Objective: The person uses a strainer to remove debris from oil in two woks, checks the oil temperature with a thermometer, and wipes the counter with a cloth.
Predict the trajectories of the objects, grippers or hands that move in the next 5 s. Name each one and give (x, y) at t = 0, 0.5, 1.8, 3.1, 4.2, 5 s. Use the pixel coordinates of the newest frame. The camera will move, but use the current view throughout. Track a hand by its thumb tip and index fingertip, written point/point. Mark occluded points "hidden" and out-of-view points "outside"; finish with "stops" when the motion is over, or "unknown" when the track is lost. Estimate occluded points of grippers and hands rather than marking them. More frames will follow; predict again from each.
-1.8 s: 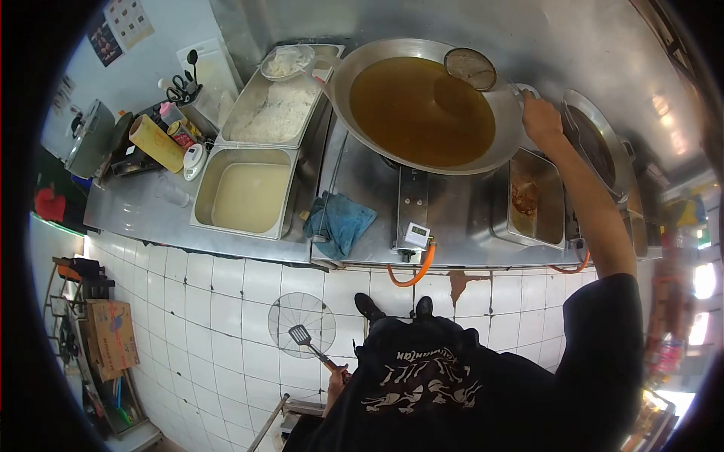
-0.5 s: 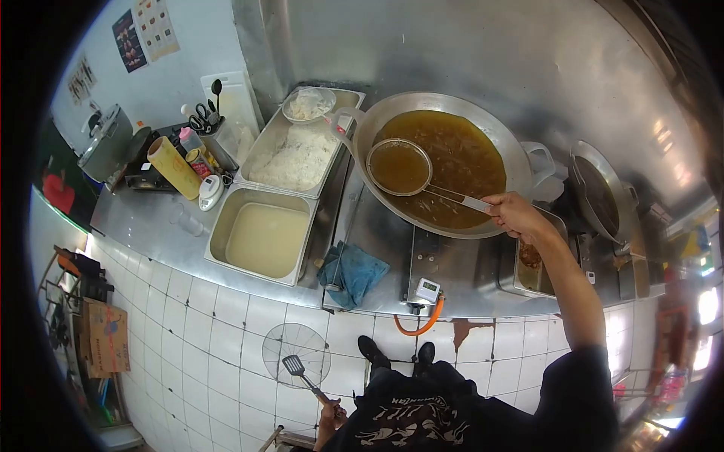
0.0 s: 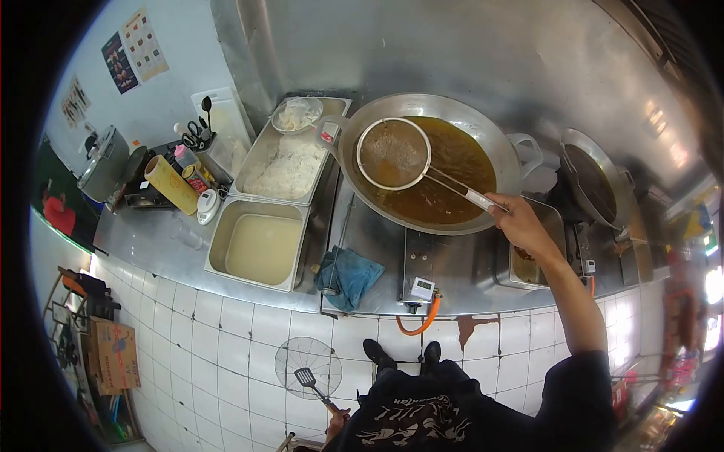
fine mesh strainer with metal handle: (395, 154) (482, 140) (381, 161) (446, 128) (390, 169) (405, 176)
large wire skimmer and slotted spatula: (308, 379) (305, 368) (298, 367) (304, 373) stops
right hand: (493, 205)/(488, 192) (536, 180)/(537, 167) (465, 193)/(459, 193) (496, 168)/(496, 159) (480, 186)/(472, 185) (503, 217)/(495, 213)

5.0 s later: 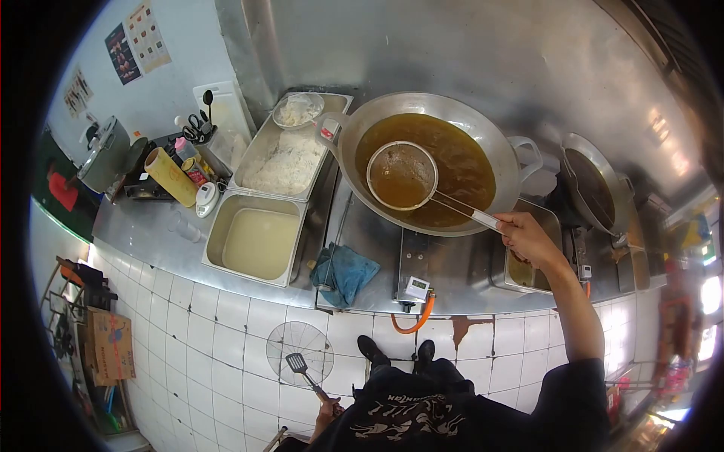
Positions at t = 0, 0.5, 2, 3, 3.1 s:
fine mesh strainer with metal handle: (403, 176) (413, 155) (418, 164) (452, 109) (443, 137)
right hand: (499, 220)/(491, 216) (510, 216)/(503, 211) (519, 229)/(510, 220) (539, 210)/(530, 209) (531, 216)/(522, 215)

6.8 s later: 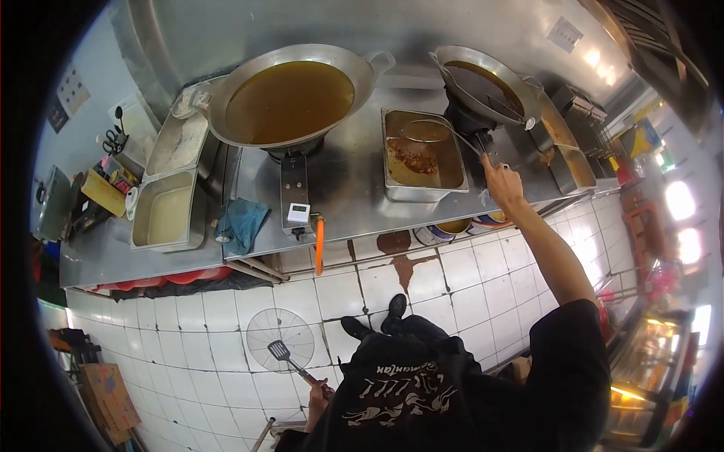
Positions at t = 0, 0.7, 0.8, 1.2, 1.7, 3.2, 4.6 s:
fine mesh strainer with metal handle: (428, 131) (440, 143) (443, 139) (442, 171) (465, 183) (458, 157) (451, 140)
large wire skimmer and slotted spatula: hidden (301, 361) (301, 363) (323, 371) (347, 334) (379, 226) (371, 244)
right hand: (495, 168)/(488, 152) (494, 165)/(489, 149) (495, 165)/(490, 149) (501, 189)/(491, 173) (519, 188)/(507, 173) (522, 190)/(514, 174) (502, 209)/(498, 209)

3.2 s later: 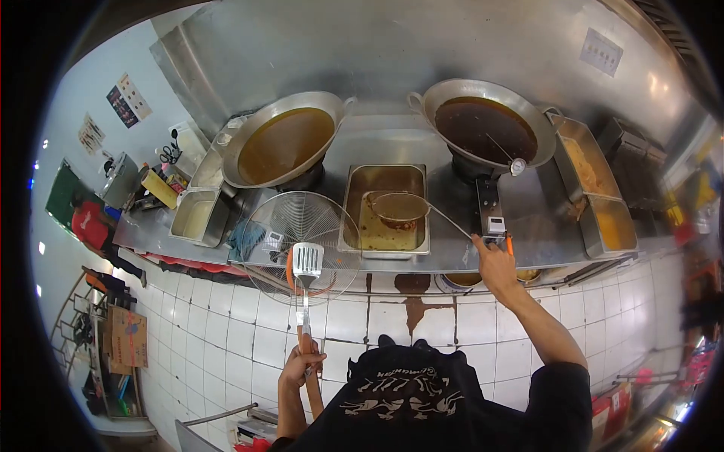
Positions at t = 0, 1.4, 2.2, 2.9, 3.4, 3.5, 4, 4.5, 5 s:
fine mesh strainer with metal handle: (400, 208) (405, 189) (364, 184) (365, 215) (359, 234) (358, 236) (351, 240) (352, 235) (352, 233)
large wire skimmer and slotted spatula: (305, 263) (309, 277) (328, 252) (366, 243) (376, 256) (375, 256) (381, 255) (381, 250) (379, 249)
left hand: (324, 353)/(315, 346) (328, 364)/(318, 358) (329, 338)/(320, 333) (359, 329)/(348, 329) (384, 348)/(378, 340) (388, 348)/(382, 340) (394, 340)/(385, 337) (388, 338)/(380, 332) (386, 339)/(378, 333)
right hand: (486, 253)/(475, 232) (454, 272)/(450, 271) (428, 286)/(425, 283) (409, 279)/(403, 286) (518, 168)/(529, 152) (516, 169)/(526, 152) (483, 215)/(489, 207) (518, 172)/(531, 155) (519, 169)/(527, 151)

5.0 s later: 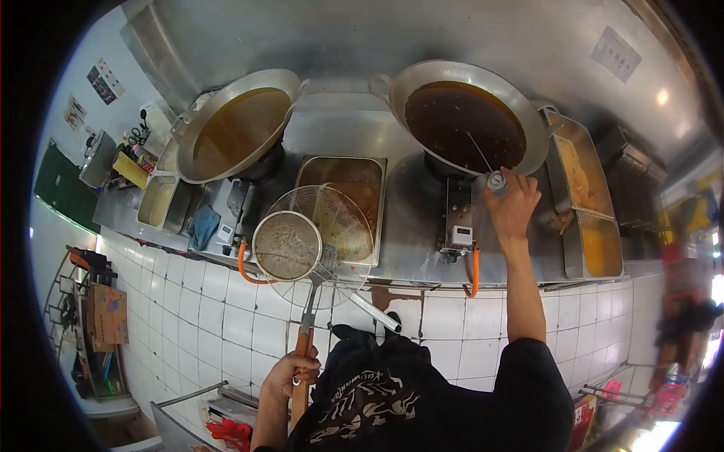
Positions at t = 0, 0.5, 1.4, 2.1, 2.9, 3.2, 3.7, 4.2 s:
fine mesh strainer with metal handle: (287, 245) (284, 233) (257, 233) (264, 222) (279, 220) (277, 221) (285, 230) (355, 156)
large wire skimmer and slotted spatula: (316, 264) (308, 255) (267, 261) (270, 252) (298, 241) (290, 256) (307, 241) (304, 265)
dial probe thermometer: (496, 180) (553, 242) (196, 181) (194, 191) (201, 184) stops
left hand: (316, 362)/(309, 354) (292, 350)/(290, 341) (272, 331)/(265, 329) (271, 329)/(266, 326) (271, 332)/(267, 323) (267, 328)/(264, 318) (274, 325)/(266, 324) (320, 370)/(309, 365)
right hand: (494, 185)/(507, 164) (549, 254)/(570, 214) (193, 191)/(191, 171) (192, 196)/(188, 180) (196, 188)/(201, 174) (280, 240)/(318, 216) (343, 299)/(343, 305) (479, 252)/(469, 255)

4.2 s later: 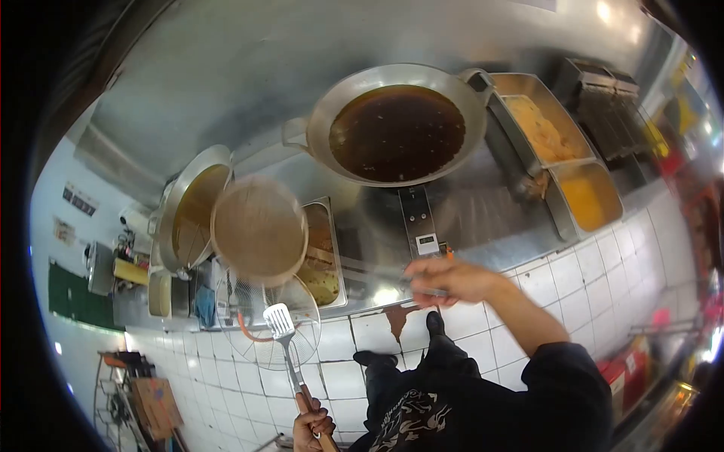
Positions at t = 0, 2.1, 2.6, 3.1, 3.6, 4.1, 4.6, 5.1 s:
fine mesh strainer with metal handle: (259, 229) (367, 148) (350, 130) (356, 77) (391, 85) (394, 92) (377, 94) (375, 91)
large wire skimmer and slotted spatula: (279, 323) (269, 390) (270, 391) (275, 398) (287, 405) (271, 402) (278, 395) (280, 400)
left hand: (320, 410)/(309, 407) (326, 419)/(328, 419) (334, 413)/(329, 415) (338, 414)/(333, 416) (348, 418)/(345, 422) (330, 413)/(326, 417) (328, 416)/(324, 419) (328, 419)/(324, 422)
right hand: (414, 275)/(408, 278) (463, 132)/(452, 134) (453, 138)/(441, 139) (467, 106)/(456, 113) (478, 115)/(469, 122) (478, 121)/(472, 126) (463, 130)/(458, 136) (463, 134)/(454, 139)

